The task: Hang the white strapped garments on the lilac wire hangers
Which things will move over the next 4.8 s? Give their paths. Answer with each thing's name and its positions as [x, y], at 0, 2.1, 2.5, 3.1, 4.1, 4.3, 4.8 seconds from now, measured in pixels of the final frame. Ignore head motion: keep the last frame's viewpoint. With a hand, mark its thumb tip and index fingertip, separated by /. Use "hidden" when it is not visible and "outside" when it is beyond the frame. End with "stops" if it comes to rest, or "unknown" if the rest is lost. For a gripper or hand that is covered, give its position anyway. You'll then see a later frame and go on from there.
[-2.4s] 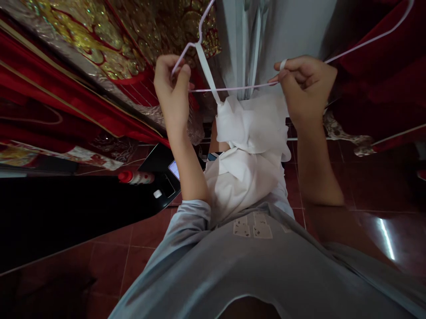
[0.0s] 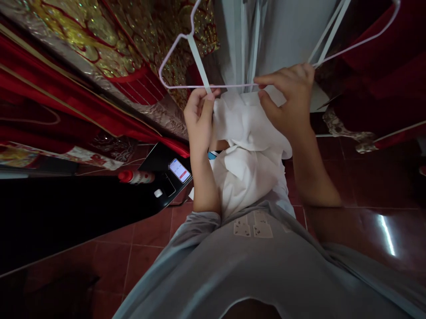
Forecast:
lilac wire hanger: [253, 85] [257, 80] [259, 80] [253, 80] [259, 81] [258, 80] [259, 74]
left hand: [208, 91]/[208, 93] [209, 79]/[214, 83] [213, 81]/[220, 84] [174, 97]/[172, 83] [178, 45]/[188, 58] [165, 57]/[178, 68] [178, 76]/[186, 81]

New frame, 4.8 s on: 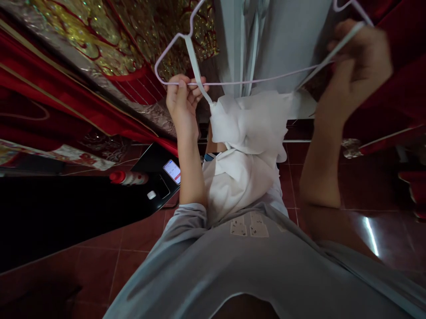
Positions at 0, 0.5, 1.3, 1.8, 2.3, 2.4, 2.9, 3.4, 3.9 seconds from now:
left hand: [178, 79]/[187, 84] [181, 79]/[187, 85] [185, 85]/[192, 88] [200, 136]/[199, 137] [208, 315]/outside [202, 310]/outside unknown
right hand: [344, 64]/[341, 34] [366, 30]/[368, 5] unknown

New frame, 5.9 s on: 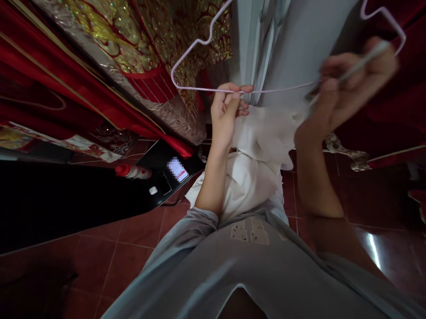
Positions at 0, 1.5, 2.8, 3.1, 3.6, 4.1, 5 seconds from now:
lilac wire hanger: [276, 90] [275, 95] [266, 90] [266, 90] [269, 91] [268, 90] [254, 96]
left hand: [236, 92]/[238, 93] outside [204, 82]/[213, 92] [203, 82]/[213, 93] [203, 86]/[213, 93] [205, 86]/[213, 90] [138, 16]/outside
right hand: [320, 91]/[351, 49] [288, 100]/[310, 65] [377, 35]/[385, 27] [357, 35]/[360, 14] [347, 27]/[360, 0] [274, 103]/[266, 91] [263, 109]/[256, 95]

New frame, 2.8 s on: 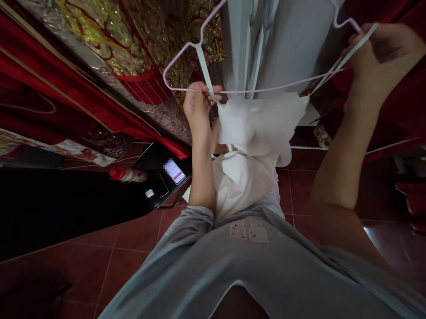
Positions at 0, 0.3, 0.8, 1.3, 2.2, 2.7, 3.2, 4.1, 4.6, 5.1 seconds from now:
lilac wire hanger: [256, 90] [256, 91] [259, 91] [259, 91] [246, 96] [247, 95] [243, 94] [250, 94] [262, 90] [261, 90]
white strapped garment: [250, 152] [250, 153] [250, 153] [248, 156] [241, 154] [245, 158] [247, 155] [251, 154] [249, 158] [242, 155]
left hand: [196, 83]/[206, 93] [196, 83]/[205, 94] [195, 87]/[206, 94] [198, 87]/[206, 91] [128, 20]/outside [212, 88]/[222, 86] [213, 84]/[221, 91] [215, 84]/[221, 92] [227, 81]/[233, 89] [189, 97]/[185, 84]
right hand: [356, 38]/[363, 31] [337, 38]/[339, 19] [328, 31]/[338, 6] [265, 102]/[257, 91] [255, 108]/[247, 95] [254, 111]/[246, 93] [300, 84]/[306, 62] outside [283, 94]/[284, 79] [273, 97]/[273, 76]

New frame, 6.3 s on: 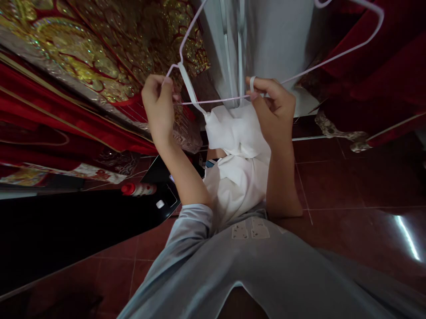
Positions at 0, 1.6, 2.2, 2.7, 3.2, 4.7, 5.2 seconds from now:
lilac wire hanger: [250, 96] [249, 91] [247, 93] [245, 95] [239, 97] [234, 96] [236, 96]
left hand: [175, 75]/[173, 86] [180, 96]/[188, 97] [184, 98]/[191, 99] [190, 106]/[200, 114] [122, 66]/[143, 53] [191, 97]/[200, 98] [194, 96]/[201, 98]
right hand: [253, 95]/[248, 81] [311, 27]/outside [234, 118]/[229, 90] [230, 118]/[227, 97] [229, 124]/[224, 99] unknown

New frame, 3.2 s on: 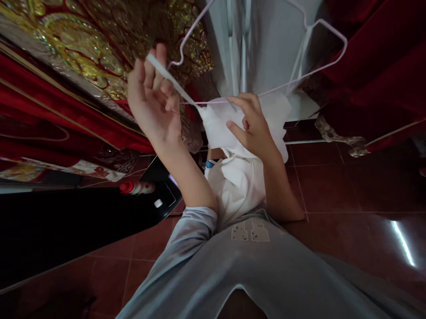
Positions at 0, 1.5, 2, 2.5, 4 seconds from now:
lilac wire hanger: [243, 98] [238, 97] [240, 97] [243, 97] [257, 96]
left hand: [128, 63]/[150, 52] [195, 97]/[204, 98] [198, 96]/[206, 98] [198, 99]/[206, 99] [203, 84]/[191, 72]

